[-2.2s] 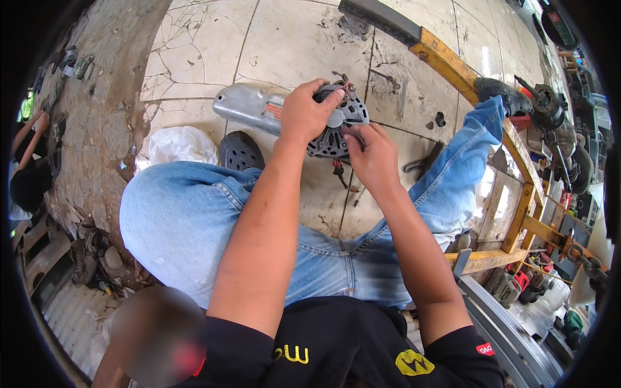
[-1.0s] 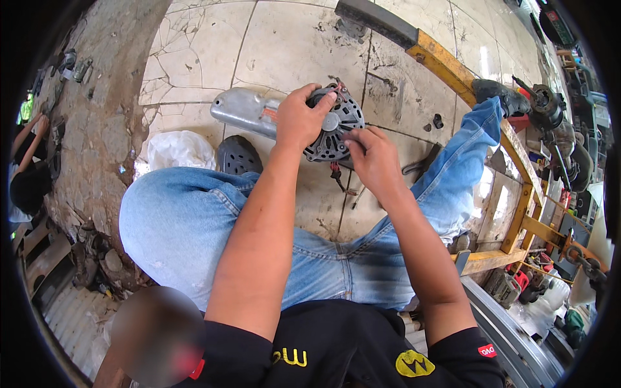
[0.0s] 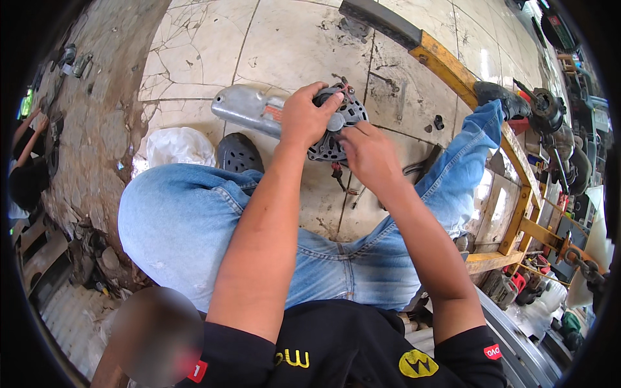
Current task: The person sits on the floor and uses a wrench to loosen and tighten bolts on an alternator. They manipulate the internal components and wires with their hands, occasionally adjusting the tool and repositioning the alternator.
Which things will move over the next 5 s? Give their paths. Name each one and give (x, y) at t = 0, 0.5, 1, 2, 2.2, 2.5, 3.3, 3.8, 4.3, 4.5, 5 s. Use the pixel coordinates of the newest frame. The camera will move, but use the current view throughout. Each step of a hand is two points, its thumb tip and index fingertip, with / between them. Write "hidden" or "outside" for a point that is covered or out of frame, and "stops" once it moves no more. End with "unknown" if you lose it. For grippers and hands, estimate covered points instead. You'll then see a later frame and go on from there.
folded reddish-brown sandpaper: (342, 138) (365, 148) (359, 148) (348, 139) (353, 144) (357, 149) (349, 135) (354, 144) (346, 134) (355, 142) (346, 133)
right hand: (349, 145)/(345, 137) (364, 149)/(362, 143) (356, 150)/(354, 145) (349, 145)/(351, 140) (351, 150)/(353, 144) (355, 154)/(357, 147) (348, 143)/(353, 139) (353, 152)/(359, 146) (347, 144)/(353, 139) (355, 150)/(359, 145) (347, 143)/(353, 138)

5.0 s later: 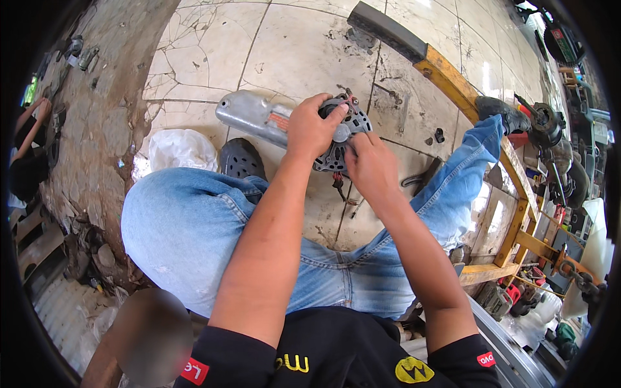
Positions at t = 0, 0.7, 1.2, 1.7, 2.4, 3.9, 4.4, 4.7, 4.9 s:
folded reddish-brown sandpaper: (350, 144) (357, 154) (395, 152) (367, 160) (358, 161) (366, 169) (362, 160) (364, 161) (375, 162)
right hand: (351, 154)/(356, 149) (354, 159)/(359, 156) (387, 155)/(387, 157) (367, 167)/(367, 154) (359, 175)/(352, 156) (370, 183)/(364, 166) (365, 176)/(358, 158) (374, 175)/(365, 160) (380, 177)/(373, 162)

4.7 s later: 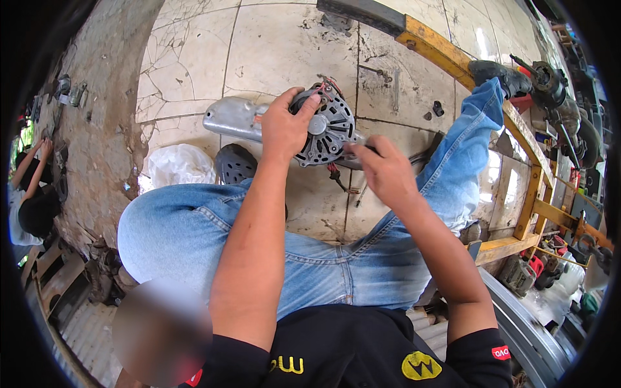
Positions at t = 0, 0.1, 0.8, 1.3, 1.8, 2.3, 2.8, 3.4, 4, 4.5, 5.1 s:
silver alternator with wires: (320, 126) (318, 126) (321, 126) (320, 128) (319, 126) (319, 126) (320, 128) (316, 126) (306, 127) stops
folded reddish-brown sandpaper: (353, 148) (365, 148) (357, 132) (358, 142) (341, 129) (340, 135) (333, 148) (331, 130) (364, 140) (359, 140) (311, 120)
left hand: (319, 97)/(303, 93) (318, 96)/(302, 94) (318, 96)/(302, 93) (321, 98)/(304, 94) (319, 97)/(304, 93) (318, 95)/(303, 94) (319, 96)/(302, 93) (315, 96)/(298, 93) (301, 93)/(290, 89) (294, 92)/(284, 90) (302, 94)/(294, 91)
right hand: (365, 162)/(353, 147) (373, 162)/(361, 148) (359, 138)/(360, 130) (361, 148)/(358, 139) (340, 134)/(343, 129) (339, 121)/(342, 126) (336, 128)/(337, 129) (332, 119)/(334, 119) (375, 125)/(367, 126) (371, 125)/(362, 125) (315, 126)/(316, 117)

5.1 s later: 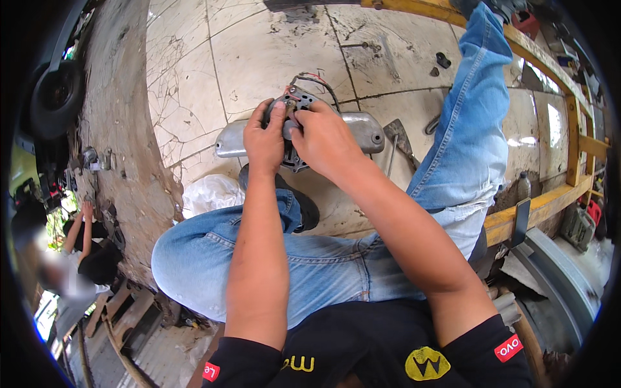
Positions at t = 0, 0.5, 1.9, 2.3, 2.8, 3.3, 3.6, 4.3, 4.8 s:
silver alternator with wires: (296, 132) (302, 129) stops
folded reddish-brown sandpaper: (294, 124) (305, 118) (309, 121) (308, 118) (318, 129) (310, 119) stops
left hand: (280, 102)/(276, 101) (281, 98)/(282, 100) (287, 102)/(287, 103) (287, 99)/(287, 101) (286, 100)/(285, 101) (288, 99)/(286, 101) (292, 99)/(290, 101) (287, 99)/(286, 100) (284, 99)/(286, 101)
right hand: (299, 130)/(299, 119) (316, 126)/(303, 115) (324, 134)/(308, 120) (321, 127)/(307, 115) (327, 136)/(311, 122) (326, 133)/(308, 119) (329, 131)/(310, 118) (325, 133)/(309, 121) (318, 130)/(308, 115)

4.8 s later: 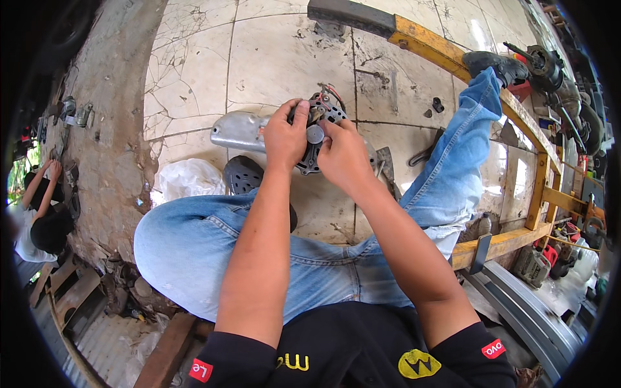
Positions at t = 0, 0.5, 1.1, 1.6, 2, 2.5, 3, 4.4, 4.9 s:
silver alternator with wires: (315, 135) (312, 133) (305, 136) (302, 136) (303, 137) (306, 140) (307, 141) (312, 141) (313, 141)
folded reddish-brown sandpaper: (324, 128) (322, 137) (344, 137) (323, 129) (330, 129) (374, 141) (339, 136) (324, 139) (331, 138)
left hand: (306, 102)/(302, 105) (299, 101)/(295, 105) (287, 100)/(285, 105) (283, 102)/(281, 105) (295, 102)/(293, 104) (297, 100)/(296, 102) (307, 105)/(306, 105) (321, 109)/(318, 107) (320, 108)/(318, 107)
right hand: (330, 139)/(323, 123) (323, 149)/(322, 130) (346, 151)/(344, 133) (324, 142)/(323, 123) (339, 145)/(333, 125) (379, 135)/(372, 128) (346, 147)/(341, 139) (329, 148)/(322, 141) (336, 145)/(330, 138)

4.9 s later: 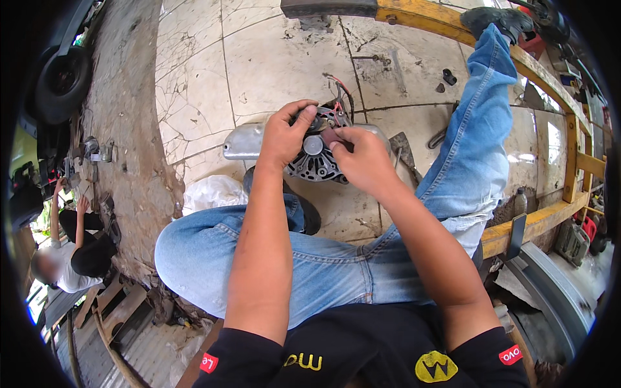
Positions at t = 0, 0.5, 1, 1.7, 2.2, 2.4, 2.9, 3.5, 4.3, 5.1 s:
folded reddish-brown sandpaper: (330, 137) (328, 133) (324, 131) (328, 136) (325, 132) (330, 137) (328, 136) (331, 139) (332, 133) (337, 148)
left hand: (314, 109)/(315, 106) (315, 109)/(316, 105) (314, 107)/(314, 104) (316, 109)/(315, 106) (315, 107)/(314, 105) (315, 107)/(313, 105) (314, 109)/(313, 107) (312, 108)/(311, 107) (307, 106)/(306, 105) (301, 107)/(303, 106)
right hand: (335, 144)/(331, 136) (332, 138)/(328, 135) (334, 138)/(326, 135) (333, 144)/(329, 141) (331, 138)/(328, 136) (332, 142)/(328, 141) (334, 144)/(329, 141) (333, 144)/(329, 142) (333, 140)/(330, 139) (339, 152)/(334, 152)

